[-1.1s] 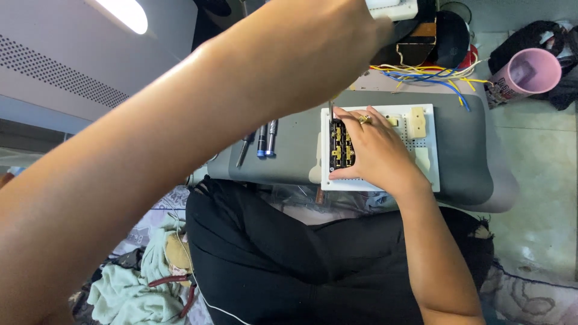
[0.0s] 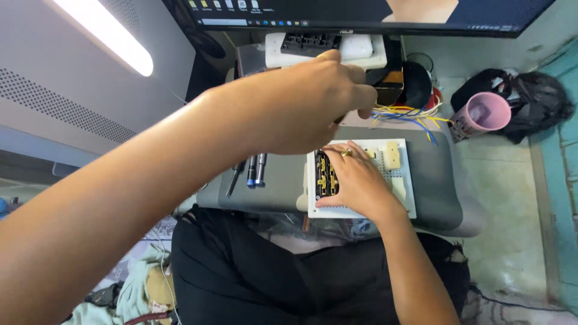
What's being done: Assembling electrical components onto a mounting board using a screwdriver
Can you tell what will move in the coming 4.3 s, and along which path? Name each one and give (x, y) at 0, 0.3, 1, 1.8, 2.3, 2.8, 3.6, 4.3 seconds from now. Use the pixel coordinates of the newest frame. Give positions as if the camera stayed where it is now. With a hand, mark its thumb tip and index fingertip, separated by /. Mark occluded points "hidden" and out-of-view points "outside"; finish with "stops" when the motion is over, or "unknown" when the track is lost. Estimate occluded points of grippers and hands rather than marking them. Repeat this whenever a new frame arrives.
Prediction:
screwdriver with yellow and black handle: hidden hidden (314, 148) (313, 145) (313, 131) (311, 128) (314, 138) hidden
left hand: (331, 115)/(361, 112) (328, 116)/(360, 111) (317, 99)/(335, 105) (305, 98)/(338, 105) (342, 115)/(327, 85) (315, 87)/(313, 91) (337, 127)/(341, 88) (319, 102)/(365, 107)

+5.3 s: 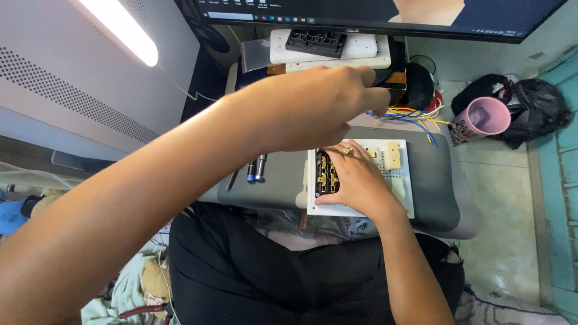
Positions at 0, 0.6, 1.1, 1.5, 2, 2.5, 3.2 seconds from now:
screwdriver with yellow and black handle: hidden (311, 131) (321, 141) (323, 148) hidden hidden hidden
left hand: (328, 113)/(373, 110) (320, 121)/(332, 113) (327, 132)/(344, 119) (325, 144)/(347, 133) (322, 174)/(318, 169) (297, 150)/(294, 158) (293, 161)/(330, 176)
right hand: (315, 206)/(320, 147) (319, 204)/(315, 168) (314, 195)/(313, 195) (314, 195)/(322, 194) (324, 200)/(328, 184) (323, 201)/(326, 180) (322, 195)/(329, 176)

